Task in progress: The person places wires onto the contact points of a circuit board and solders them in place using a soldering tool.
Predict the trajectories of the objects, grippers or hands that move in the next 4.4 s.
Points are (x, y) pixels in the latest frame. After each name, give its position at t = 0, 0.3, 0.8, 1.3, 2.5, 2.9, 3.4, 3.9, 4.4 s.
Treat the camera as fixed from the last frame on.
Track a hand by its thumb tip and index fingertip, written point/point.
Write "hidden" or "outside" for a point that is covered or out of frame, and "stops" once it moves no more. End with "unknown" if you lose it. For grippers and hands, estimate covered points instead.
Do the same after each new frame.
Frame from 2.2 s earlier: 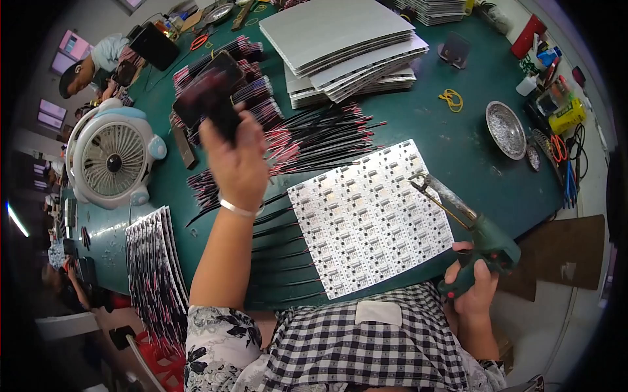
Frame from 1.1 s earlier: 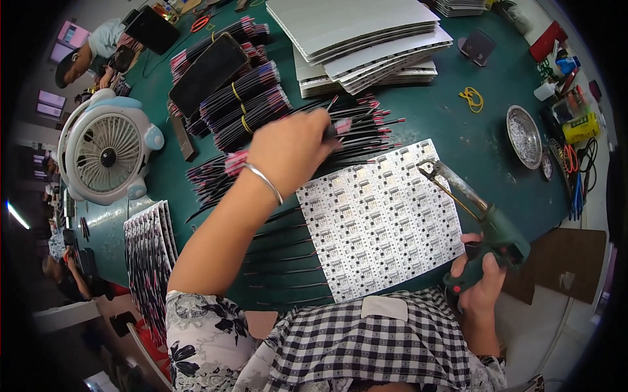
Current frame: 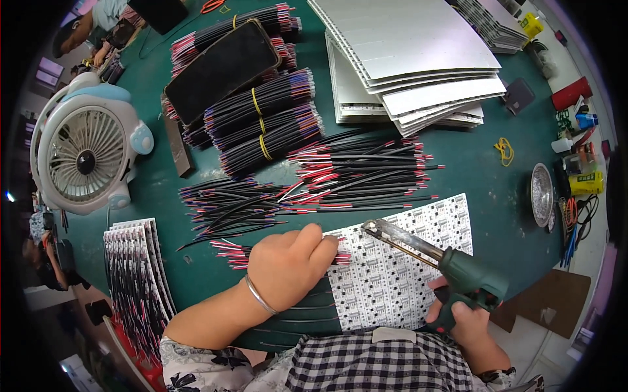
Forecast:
green soldering gun: (456, 268) (437, 287) (432, 291) (428, 285) (428, 288) (433, 289) (427, 289) (452, 286) (449, 295)
handful of black wires with red and white tips: (282, 256) (284, 259) (284, 261) (283, 261) (283, 259) (284, 259) (283, 254) (283, 256) (284, 278)
left hand: (321, 252)/(324, 245) (323, 259)/(335, 241) (322, 262)/(335, 243) (323, 261)/(336, 242) (324, 255)/(337, 244) (323, 254)/(336, 243) (325, 256)/(337, 247) (323, 257)/(336, 248) (323, 276)/(330, 265)
right hand: (454, 306)/(447, 267) (431, 321)/(425, 287) (417, 326)/(420, 293) (413, 321)/(417, 301) (415, 323)/(416, 307) (424, 324)/(422, 295) (416, 325)/(416, 309) (430, 327)/(430, 294) (437, 333)/(436, 295)

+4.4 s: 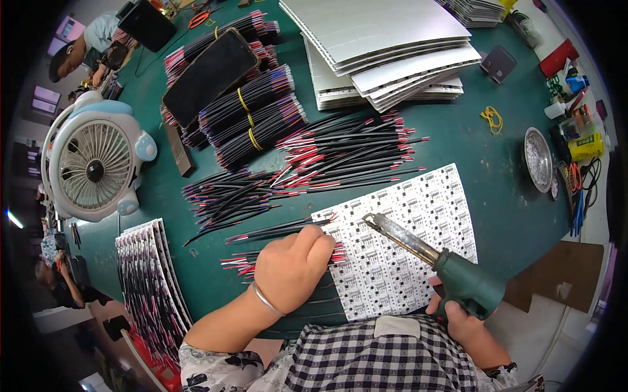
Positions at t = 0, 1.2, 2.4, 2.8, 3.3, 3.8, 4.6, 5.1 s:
green soldering gun: (451, 269) (439, 276) (434, 276) (428, 277) (436, 280) (429, 281) (447, 301) (423, 308)
handful of black wires with red and white tips: (284, 260) (288, 263) (287, 258) (287, 259) (286, 257) (287, 258) (292, 267) (296, 268)
left hand: (322, 256)/(327, 243) (322, 259)/(333, 243) (325, 251)/(335, 239) (325, 253)/(335, 240) (325, 251)/(336, 240) (328, 251)/(337, 242) (325, 264)/(340, 253) (333, 266)/(341, 256)
right hand: (442, 308)/(439, 270) (429, 311)/(428, 283) (425, 310)/(428, 285) (418, 315)/(420, 298) (425, 314)/(429, 288) (419, 319)/(425, 297) (429, 328)/(433, 298) (406, 330)/(407, 315)

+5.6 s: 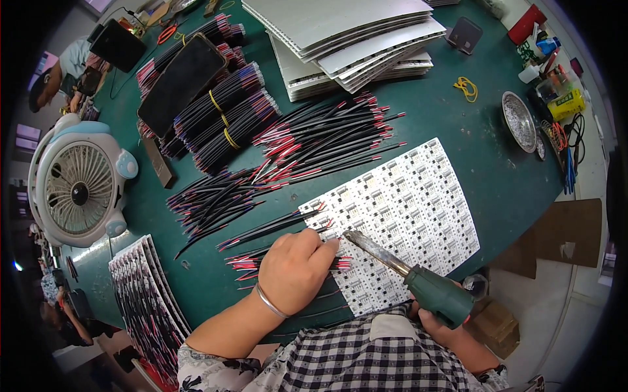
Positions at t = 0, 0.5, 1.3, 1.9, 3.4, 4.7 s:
green soldering gun: (422, 281) (430, 281) (424, 280) (421, 281) (422, 286) (441, 292)
handful of black wires with red and white tips: (289, 266) (287, 268) (289, 266) (288, 266) (287, 262) (295, 280)
left hand: (319, 263)/(333, 245) (318, 259)/(333, 244) (325, 259)/(337, 244) (328, 258)/(335, 244) (319, 258)/(337, 248) (327, 273)/(335, 263)
right hand: (412, 314)/(412, 295) (413, 314)/(413, 296) (412, 314)/(412, 298) (412, 314)/(415, 294) (412, 317)/(415, 297) (427, 315)/(424, 303)

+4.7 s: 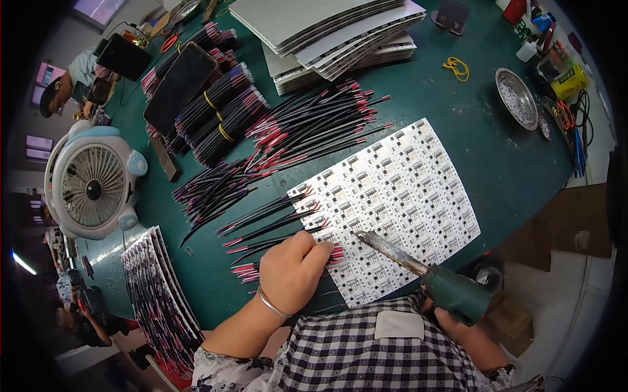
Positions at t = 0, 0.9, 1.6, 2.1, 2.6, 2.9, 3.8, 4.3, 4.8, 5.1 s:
green soldering gun: (440, 281) (433, 280) (424, 283) (431, 284) (423, 285) (431, 289) (444, 283) (458, 278) (445, 283) (443, 283)
handful of black wires with red and white tips: (286, 265) (287, 269) (288, 267) (288, 266) (286, 265) (286, 266) (285, 264) (287, 278) stops
left hand: (319, 259)/(325, 248) (316, 262)/(329, 249) (319, 259)/(331, 244) (318, 258)/(332, 243) (325, 255)/(330, 244) (321, 255)/(330, 245) (312, 257)/(331, 246) (325, 272)/(334, 256) stops
right hand: (425, 306)/(421, 292) (421, 307)/(420, 290) (415, 311)/(413, 292) (416, 306)/(416, 286) (417, 311)/(414, 293) (417, 311)/(415, 293) (427, 311)/(419, 292) (442, 311)/(438, 288) (431, 314)/(431, 298) (430, 314)/(430, 297)

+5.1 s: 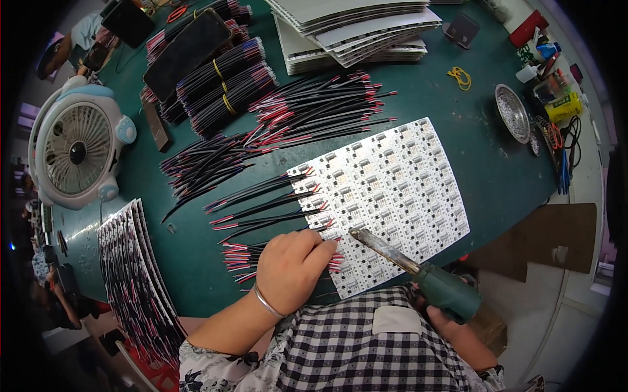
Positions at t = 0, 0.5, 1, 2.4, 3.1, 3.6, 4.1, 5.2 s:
green soldering gun: (432, 278) (433, 280) (425, 280) (421, 284) (422, 286) (449, 281) (442, 294) (421, 292)
handful of black wires with red and white tips: (283, 261) (281, 262) (280, 259) (278, 256) (278, 256) (278, 257) (285, 273) (290, 275)
left hand: (321, 255)/(332, 245) (321, 260)/(333, 247) (321, 258)/(335, 245) (311, 256)/(334, 242) (309, 255)/(334, 245) (313, 258)/(335, 243) (321, 272)/(337, 259) (322, 272)/(341, 257)
right hand: (417, 308)/(418, 291) (417, 310)/(419, 292) (413, 310)/(416, 289) (415, 310)/(415, 293) (414, 313)/(415, 296) (435, 313)/(427, 279) (428, 319)/(429, 305) (418, 318)/(417, 299)

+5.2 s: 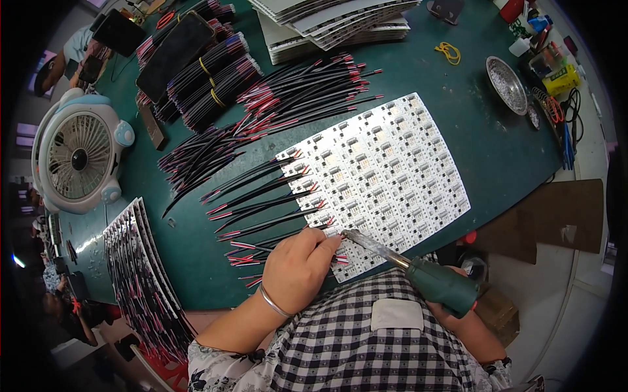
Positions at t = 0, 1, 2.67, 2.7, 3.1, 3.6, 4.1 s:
green soldering gun: (423, 274) (424, 277) (434, 285) (434, 286) (426, 286) (431, 287) (436, 290)
handful of black wires with red and white tips: (286, 261) (289, 263) (289, 273) stops
left hand: (319, 257)/(336, 240) (328, 257)/(336, 242) (331, 268)/(341, 257) stops
right hand: (421, 301)/(419, 282) (423, 304)/(420, 285) (430, 312)/(428, 295) stops

